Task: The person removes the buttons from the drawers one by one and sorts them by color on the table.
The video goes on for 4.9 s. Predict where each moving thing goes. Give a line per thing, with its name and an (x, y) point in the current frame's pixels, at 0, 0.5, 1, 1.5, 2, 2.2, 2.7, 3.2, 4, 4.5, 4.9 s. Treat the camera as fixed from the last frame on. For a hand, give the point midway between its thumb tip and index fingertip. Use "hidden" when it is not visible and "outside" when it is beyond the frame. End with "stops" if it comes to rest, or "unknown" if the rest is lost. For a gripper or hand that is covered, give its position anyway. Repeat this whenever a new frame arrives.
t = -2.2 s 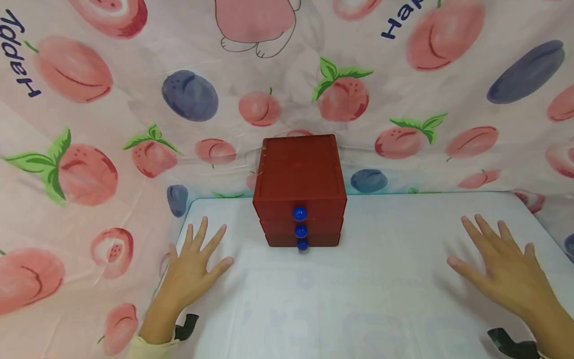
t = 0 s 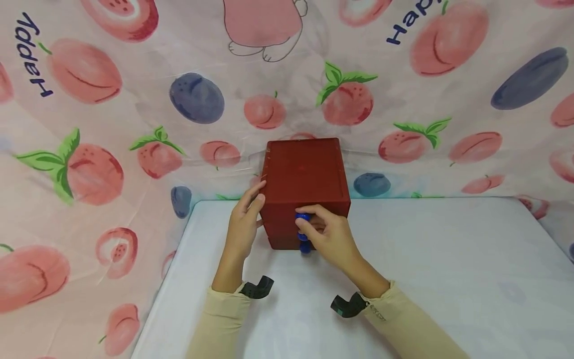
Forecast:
red drawer with blue knob: (304, 213) (304, 215) (304, 221) (304, 226) (305, 233) (305, 237) stops
right hand: (298, 218) (298, 222) (298, 236) (299, 245) (299, 258) (300, 266) (310, 269) (332, 219) (318, 227) stops

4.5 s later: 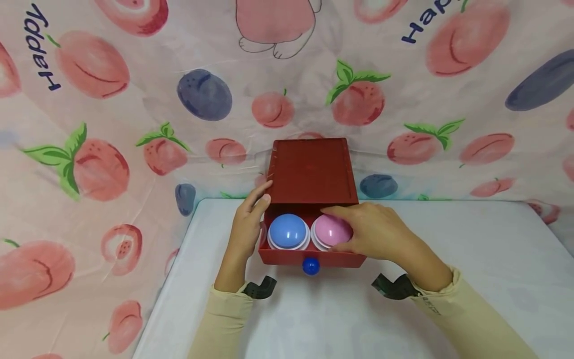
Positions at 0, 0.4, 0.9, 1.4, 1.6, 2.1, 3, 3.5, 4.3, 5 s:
pink button with white base: (331, 231) (332, 230) (335, 224) (353, 205) (353, 206) (359, 206) (384, 204) (383, 218) (376, 226) (375, 227)
right hand: (327, 232) (329, 230) (330, 225) (350, 205) (351, 204) (354, 205) (379, 202) (378, 216) (370, 224) (371, 223)

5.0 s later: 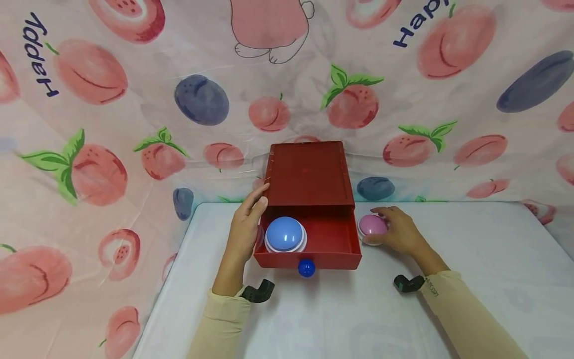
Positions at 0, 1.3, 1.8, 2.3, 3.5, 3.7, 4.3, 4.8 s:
blue button with white base: (285, 235) (285, 235) (285, 235) (285, 235) (284, 235) (284, 235) (299, 233) (312, 225)
right hand: (368, 225) (369, 208) (338, 207) (293, 224) (282, 233) (283, 235) (295, 234) (308, 227)

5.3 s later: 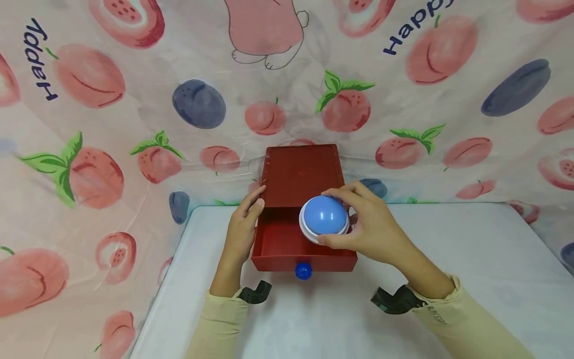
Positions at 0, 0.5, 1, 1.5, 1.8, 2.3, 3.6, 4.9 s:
blue button with white base: (324, 218) (355, 212) (386, 208) (392, 226) (387, 241) (379, 256) (375, 260) (374, 261)
right hand: (321, 218) (354, 210) (385, 206) (391, 224) (386, 238) (379, 254) (374, 259) (373, 243)

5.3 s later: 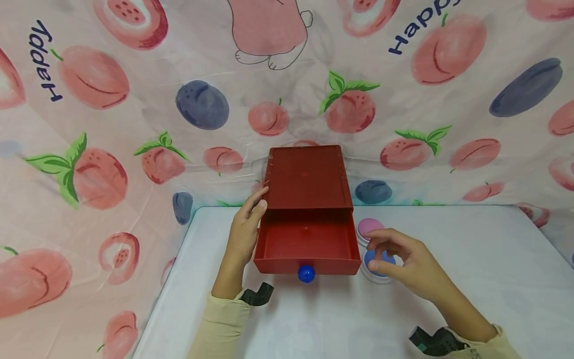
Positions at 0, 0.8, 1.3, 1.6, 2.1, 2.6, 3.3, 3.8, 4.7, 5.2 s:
red drawer with blue knob: (308, 247) (307, 248) (305, 244) (305, 238) (306, 230) (306, 230) (306, 229) (306, 224) stops
right hand: (369, 250) (355, 263) (353, 257) (351, 245) (348, 232) (329, 245) (304, 248) (304, 235) (305, 226) (309, 243)

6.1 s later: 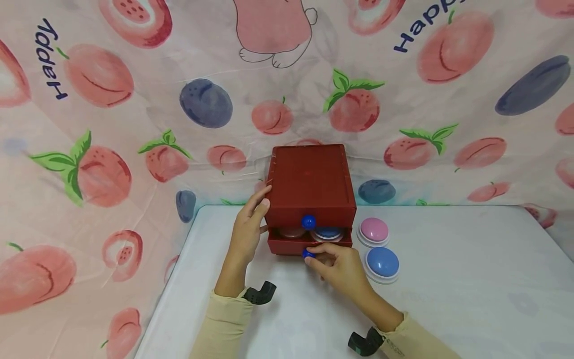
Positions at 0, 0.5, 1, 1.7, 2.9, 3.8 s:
red drawer with blue knob: (309, 243) (310, 253) (311, 258) stops
blue button with white base: (327, 234) (327, 234) (327, 234) (327, 234) (327, 254) (342, 243)
right hand: (307, 256) (308, 279) (310, 288) (325, 249) (325, 255) (340, 242)

